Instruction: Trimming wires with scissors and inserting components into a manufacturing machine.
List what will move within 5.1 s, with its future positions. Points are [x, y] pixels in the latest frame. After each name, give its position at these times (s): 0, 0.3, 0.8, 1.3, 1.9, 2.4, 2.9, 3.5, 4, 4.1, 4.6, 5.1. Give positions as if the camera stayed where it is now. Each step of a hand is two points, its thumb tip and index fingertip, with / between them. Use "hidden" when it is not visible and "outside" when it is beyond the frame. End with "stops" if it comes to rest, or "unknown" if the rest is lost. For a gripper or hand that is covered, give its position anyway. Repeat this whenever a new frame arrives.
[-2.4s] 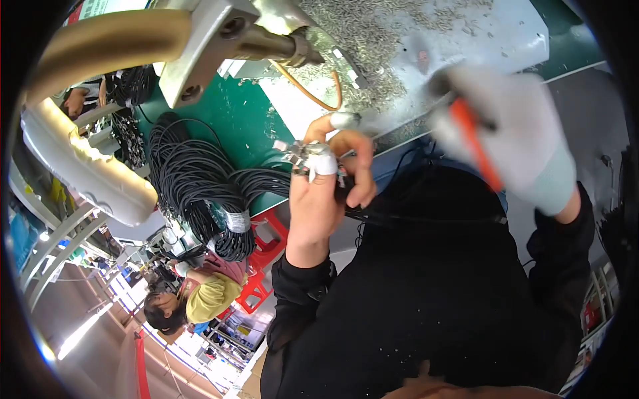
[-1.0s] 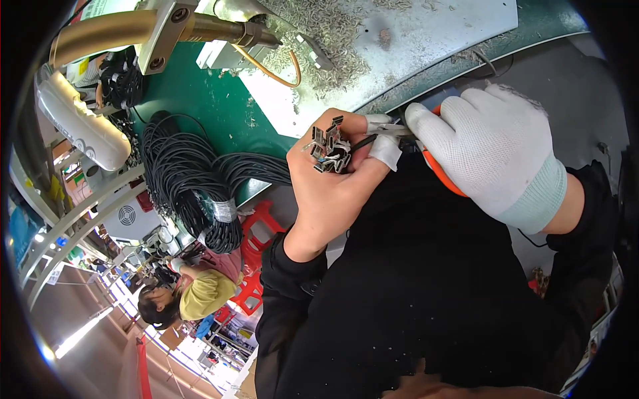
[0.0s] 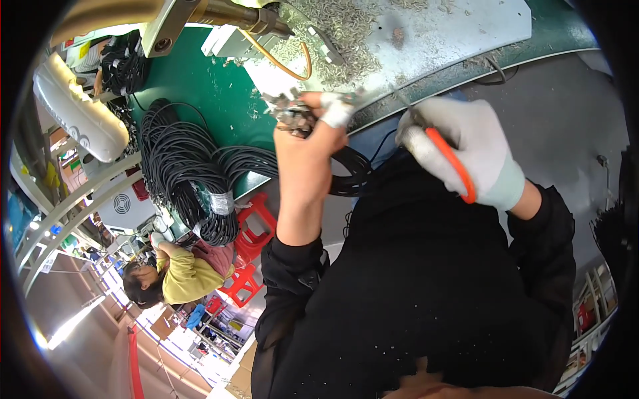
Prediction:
orange-handled scissors: [437, 142] [372, 42] [355, 28] [348, 32] [447, 48] [429, 134] [412, 172] [418, 172] [420, 159] [429, 133] [352, 37] [350, 35]
bunch of black cables with metal plugs: [298, 118] [271, 71] [316, 103] [322, 114] [269, 132] [330, 187] [319, 166] [318, 138] [303, 128] [281, 124] [312, 114] [312, 114]
left hand: [345, 111]/[338, 101] [303, 60]/[300, 59] [310, 54]/[301, 60] [305, 67]/[299, 64] [296, 118]/[300, 117] [376, 161]/[357, 143] [371, 164]/[361, 146] [370, 134]/[355, 124] [349, 120]/[335, 115] [324, 113]/[314, 111] [301, 67]/[296, 66] [302, 68]/[300, 71]
right hand: [407, 138]/[418, 133] [341, 43]/[360, 51] [316, 34]/[335, 43] [314, 40]/[330, 52] [417, 50]/[423, 38] [398, 137]/[405, 162] [397, 165]/[398, 147] [401, 166]/[402, 146] [400, 146]/[402, 136] [403, 127]/[409, 127] [325, 54]/[344, 41] [316, 43]/[343, 52]

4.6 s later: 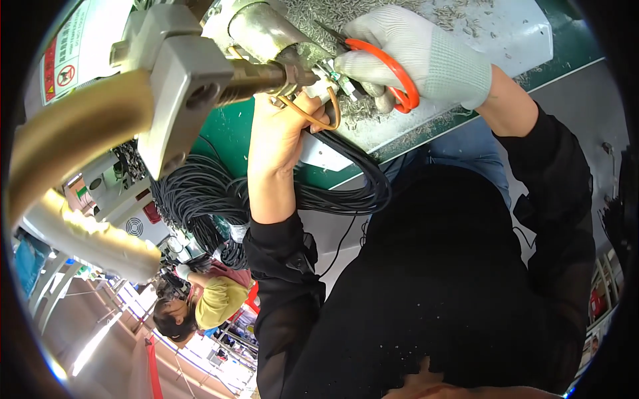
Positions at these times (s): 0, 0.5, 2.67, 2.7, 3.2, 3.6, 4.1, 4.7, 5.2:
orange-handled scissors: [375, 56] [372, 54] [451, 205] [449, 206] [462, 217] [447, 191] [472, 176] [378, 47] [374, 50]
bunch of black cables with metal plugs: [334, 142] [334, 142] [348, 218] [345, 215] [343, 191] [361, 178] [290, 159] [332, 138] [337, 144]
left hand: [318, 90]/[312, 88] [319, 91]/[316, 94] [405, 203]/[391, 193] [405, 199]/[389, 188] [404, 177]/[385, 166] [413, 167]/[397, 157] [344, 148]/[338, 143] [321, 81]/[318, 88] [327, 91]/[316, 88]
right hand: [348, 78]/[365, 59] [336, 66]/[365, 72] [439, 196]/[444, 182] [439, 192]/[445, 176] [453, 207]/[455, 193] [446, 174]/[448, 159] [446, 167]/[450, 164] [351, 74]/[374, 51] [339, 66]/[350, 68]

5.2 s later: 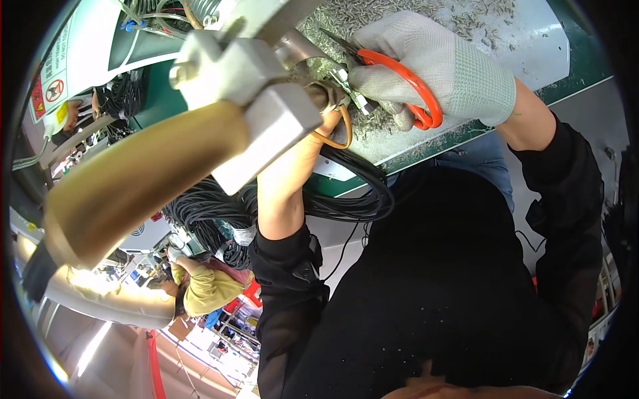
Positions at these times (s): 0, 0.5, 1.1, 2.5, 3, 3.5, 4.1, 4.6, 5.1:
orange-handled scissors: [387, 66] [389, 62] [425, 192] [433, 210] [442, 215] [445, 216] [390, 72] stops
bunch of black cables with metal plugs: [344, 158] [347, 155] [372, 215] [333, 212] [350, 202] [331, 184] [343, 160] stops
left hand: [336, 104]/[324, 98] [333, 93]/[332, 99] [396, 209]/[392, 199] [393, 194]/[372, 185] [401, 185]/[381, 182] [374, 166]/[361, 164] [330, 99]/[328, 97] [339, 108]/[328, 99] [334, 101]/[320, 85]
right hand: [351, 83]/[360, 82] [360, 88]/[364, 76] [421, 187]/[418, 166] [435, 195]/[434, 181] [427, 210]/[431, 196] [419, 210]/[427, 197] [365, 97]/[388, 65] [362, 93]/[388, 75] [363, 87]/[389, 69]

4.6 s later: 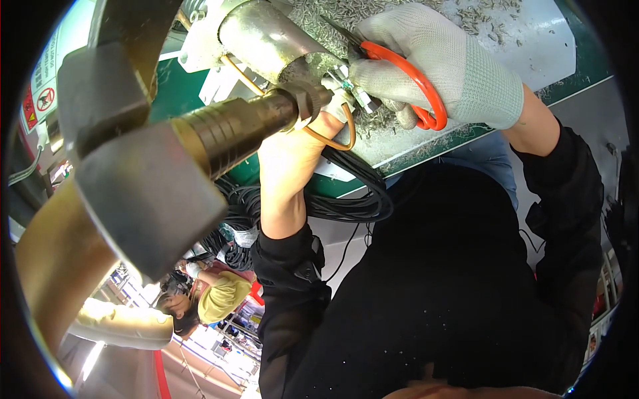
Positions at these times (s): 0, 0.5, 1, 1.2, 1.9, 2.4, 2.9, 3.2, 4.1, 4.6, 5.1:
orange-handled scissors: [391, 62] [395, 62] [393, 64] [507, 93] [475, 223] [501, 247] [473, 231] [474, 224] [478, 231] [465, 226] [469, 161]
bunch of black cables with metal plugs: [344, 160] [346, 159] [346, 160] [266, 168] [376, 257] [389, 288] [371, 236] [360, 227] [380, 211] [383, 217] [280, 159]
left hand: [339, 105]/[327, 96] [334, 98]/[317, 82] [329, 102]/[328, 94] [321, 156]/[314, 128] [417, 216]/[415, 204] [434, 262]/[446, 253] [434, 230]/[434, 218] [422, 202]/[407, 195] [431, 195]/[417, 186] [431, 191]/[415, 191] [327, 140]/[325, 139]
right hand: [365, 89]/[391, 69] [365, 83]/[392, 63] [367, 80]/[382, 77] [486, 79]/[491, 71] [456, 234]/[466, 220] [475, 267]/[482, 267] [456, 221]/[466, 210] [468, 206]/[479, 193] [467, 228]/[474, 211] [453, 216]/[465, 200] [442, 158]/[457, 153]

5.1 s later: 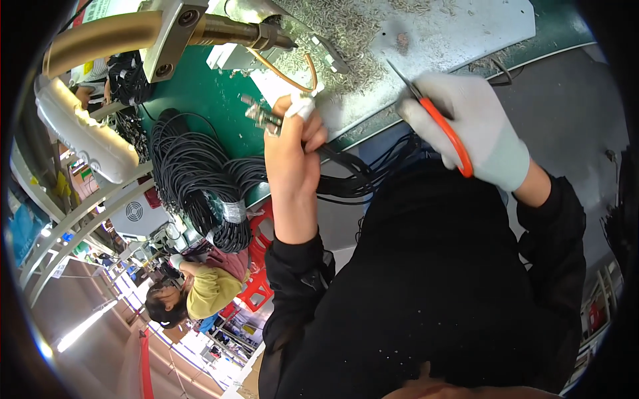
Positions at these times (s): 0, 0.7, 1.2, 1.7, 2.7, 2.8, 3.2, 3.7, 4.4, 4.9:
orange-handled scissors: [433, 114] [360, 29] [361, 39] [399, 49] [482, 147] [484, 149] [491, 160] [474, 194] [452, 189] [437, 170]
bunch of black cables with metal plugs: [266, 118] [319, 113] [326, 123] [250, 96] [422, 167] [420, 181] [393, 226] [392, 263] [347, 165] [345, 154]
left hand: [306, 104]/[305, 104] [317, 60]/[308, 68] [314, 75]/[307, 70] [276, 79]/[295, 82] [407, 168]/[412, 134] [423, 173]/[410, 136] [421, 196]/[434, 183] [422, 241]/[431, 232] [404, 150]/[384, 141] [400, 136]/[381, 132]
right hand: [405, 109]/[423, 110] [337, 65]/[355, 42] [359, 70]/[332, 44] [377, 57]/[389, 49] [454, 146]/[458, 143] [456, 138]/[461, 136] [460, 160]/[460, 180] [442, 214]/[446, 212] [442, 178]/[442, 158] [429, 157]/[428, 143]

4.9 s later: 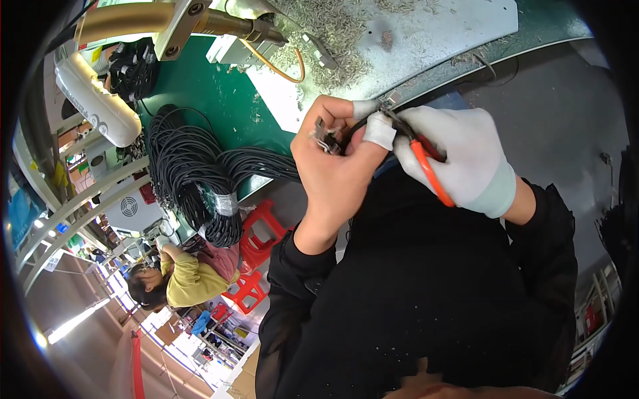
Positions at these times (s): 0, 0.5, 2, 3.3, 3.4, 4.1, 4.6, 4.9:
orange-handled scissors: [419, 154] [380, 49] [387, 34] [432, 139] [435, 136] [408, 150] [416, 163] [414, 160]
bunch of black cables with metal plugs: [329, 138] [272, 72] [244, 94] [327, 172] [324, 171] [312, 134] [314, 130] [313, 128]
left hand: [383, 121]/[364, 116] [305, 63]/[301, 64] [273, 80]/[289, 77] [382, 164]/[363, 126] [383, 165]/[363, 127] [358, 131]/[344, 122] [361, 121]/[344, 110] [365, 120]/[346, 106]
right hand: [411, 141]/[410, 128] [352, 58]/[364, 67] [366, 34]/[372, 22] [417, 143]/[416, 134] [416, 143]/[415, 135] [412, 139]/[407, 120] [398, 157]/[398, 141] [394, 158]/[394, 138]

